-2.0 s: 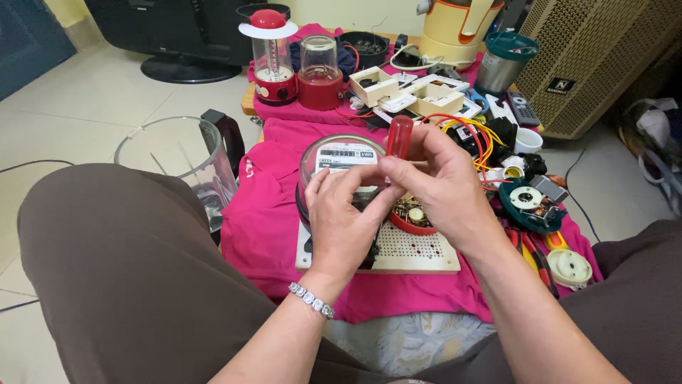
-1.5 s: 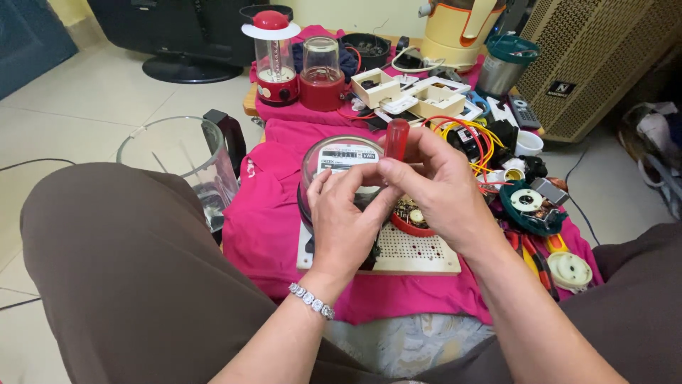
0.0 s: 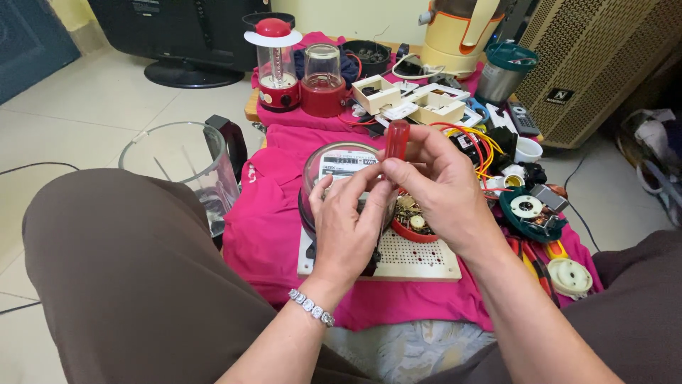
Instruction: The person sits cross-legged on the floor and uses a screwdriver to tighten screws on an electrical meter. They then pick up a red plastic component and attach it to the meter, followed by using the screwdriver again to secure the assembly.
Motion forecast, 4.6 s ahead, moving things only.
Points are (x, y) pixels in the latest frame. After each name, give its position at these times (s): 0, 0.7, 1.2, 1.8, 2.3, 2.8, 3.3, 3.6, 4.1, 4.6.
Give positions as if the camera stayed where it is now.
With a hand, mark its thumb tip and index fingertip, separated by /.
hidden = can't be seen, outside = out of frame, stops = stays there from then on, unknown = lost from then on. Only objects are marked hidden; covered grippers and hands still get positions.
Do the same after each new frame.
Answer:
red-handled screwdriver: (394, 155) (392, 155) (395, 155) (393, 156) (392, 156) (380, 168) (378, 169) (377, 168) (350, 151) (356, 154)
left hand: (387, 187)/(387, 168) (384, 187)/(386, 172) (383, 184)/(385, 168) (390, 192)/(383, 166) (396, 195)/(386, 172) (396, 181)/(381, 168) (395, 183)/(376, 172) (391, 183)/(373, 172) (362, 163)/(349, 158) (368, 167)/(353, 161)
right hand: (391, 167)/(388, 133) (394, 166)/(392, 137) (389, 169)/(384, 145) (399, 165)/(396, 137) (394, 171)/(393, 136) (410, 223)/(401, 235) (379, 252)/(377, 248) (379, 257)/(376, 251) stops

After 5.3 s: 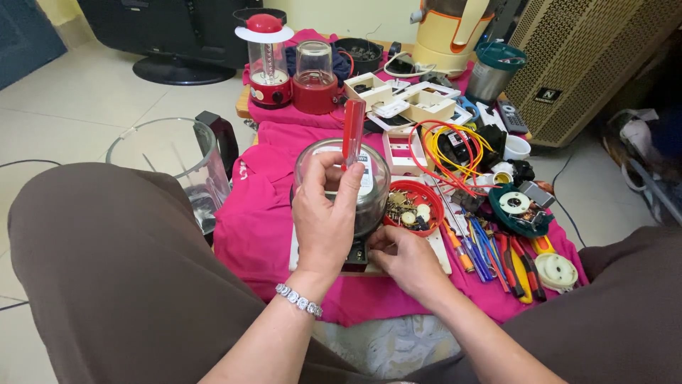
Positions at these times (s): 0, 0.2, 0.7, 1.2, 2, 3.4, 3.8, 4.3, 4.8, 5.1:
red-handled screwdriver: (351, 154) (353, 155) (352, 154) (357, 160) (250, 139) (280, 145) (276, 147) (271, 149) (318, 159) (318, 150)
left hand: (362, 166)/(348, 161) (364, 168)/(349, 162) (363, 167)/(349, 162) (369, 172)/(356, 166) (247, 148)/(253, 144) (273, 158)/(281, 151) (268, 155)/(278, 149) (257, 147)/(281, 139) (318, 170)/(323, 162) (317, 169)/(319, 160)
right hand: (369, 259)/(367, 248) (369, 257)/(367, 250) (396, 235)/(393, 226) (440, 196)/(439, 187) (417, 186)/(415, 177) (406, 188)/(401, 178) (411, 190)/(406, 180) (410, 191)/(405, 180) (409, 178)/(403, 167) (317, 150)/(324, 131)

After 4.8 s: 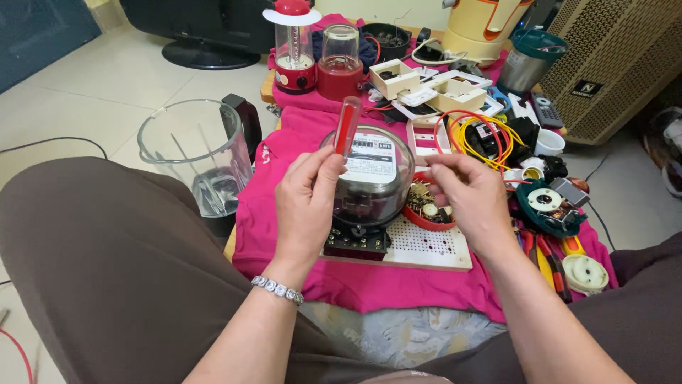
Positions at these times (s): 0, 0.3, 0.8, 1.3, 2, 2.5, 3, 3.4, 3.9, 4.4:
red-handled screwdriver: (342, 147) (342, 137) (329, 124) (325, 132) (314, 138) (324, 131) (327, 128) (322, 130) stops
left hand: (342, 158)/(346, 150) (341, 157)/(342, 148) (324, 156)/(329, 144) (335, 159)/(327, 158) (321, 166)/(322, 155) (337, 167)/(324, 157) (341, 159)/(324, 154) (330, 166)/(317, 158) stops
right hand: (435, 170)/(428, 159) (342, 137)/(349, 118) (311, 133)/(322, 132) (313, 148)/(313, 138) (307, 152)/(299, 118) (308, 144)/(304, 103) (307, 142)/(305, 107) (310, 143)/(309, 102) (303, 142)/(301, 106) (311, 145)/(306, 106)

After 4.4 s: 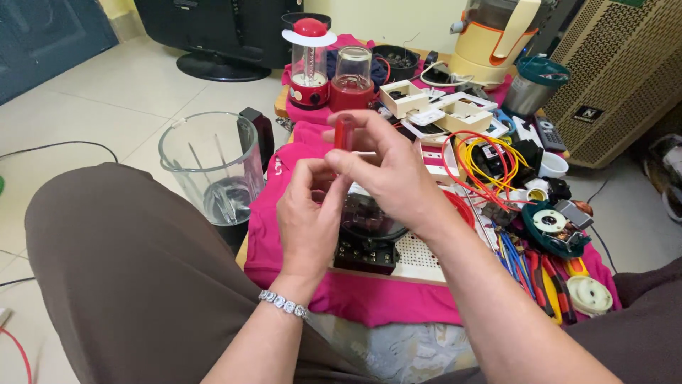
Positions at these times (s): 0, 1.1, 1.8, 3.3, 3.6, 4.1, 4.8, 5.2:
red-handled screwdriver: (342, 147) (352, 149) (351, 148) (360, 150) (356, 151) (357, 156) (358, 161) (353, 155)
left hand: (348, 179)/(335, 173) (357, 183)/(343, 169) (346, 182)/(340, 165) (354, 181)/(355, 177) (360, 181)/(356, 175) (328, 187)/(326, 191) (326, 248)/(331, 243) (325, 247)/(332, 239)
right hand: (335, 161)/(331, 124) (343, 162)/(335, 131) (347, 163)/(339, 122) (336, 165)/(349, 123) (339, 163)/(347, 126) (340, 167)/(346, 135) (342, 172)/(345, 137) (345, 168)/(347, 124)

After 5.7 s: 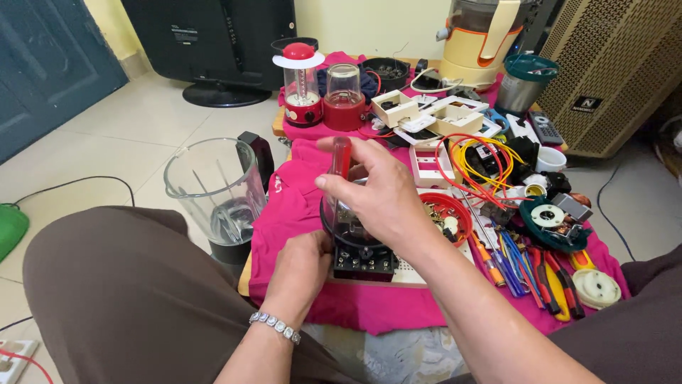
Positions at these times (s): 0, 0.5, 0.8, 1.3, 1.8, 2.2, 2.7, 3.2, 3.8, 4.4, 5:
red-handled screwdriver: (339, 174) (344, 171) (341, 168) (341, 167) (356, 154) (406, 158) (393, 182) (443, 184) (483, 210) (470, 174) (406, 155)
left hand: (325, 259)/(332, 253) (321, 260)/(327, 249) (322, 260)/(322, 250) (321, 261)/(327, 253) (326, 253)/(320, 248) (315, 233)/(318, 229) (358, 213)/(363, 182) (381, 215)/(382, 196) (377, 212)/(383, 202) (335, 204)/(331, 199) (333, 219)/(341, 227)
right hand: (323, 184)/(322, 143) (322, 176)/(328, 159) (330, 179)/(332, 127) (335, 177)/(331, 117) (340, 160)/(353, 115) (415, 126)/(429, 112) (362, 189)/(369, 183) (411, 196)/(418, 193) (460, 221)/(469, 223) (487, 124)/(471, 121) (417, 104)/(403, 97)

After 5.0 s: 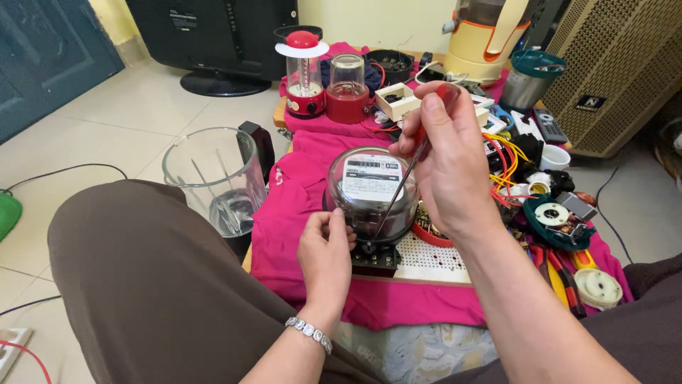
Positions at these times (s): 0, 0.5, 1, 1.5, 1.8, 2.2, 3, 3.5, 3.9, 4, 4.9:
red-handled screwdriver: (419, 151) (411, 150) (410, 150) (389, 154) (377, 155) (376, 150) (350, 143) (355, 137) (358, 148) (358, 143) (372, 149)
left hand: (338, 214)/(346, 223) (340, 214)/(347, 222) (341, 214)/(347, 223) (344, 214)/(345, 220) (374, 214)/(375, 196) (373, 216)/(373, 204) (365, 217)/(364, 202) (369, 218)/(365, 211) (373, 220)/(365, 217) (374, 221)/(364, 219) (371, 250)/(364, 249)
right hand: (433, 99)/(419, 92) (421, 99)/(410, 92) (420, 95)/(407, 89) (390, 109)/(372, 98) (369, 118)/(349, 103) (356, 103)/(348, 77) (349, 69)/(341, 107) (340, 143)/(356, 128) (348, 156)/(347, 128) (349, 159)/(346, 133) (357, 155)/(355, 125)

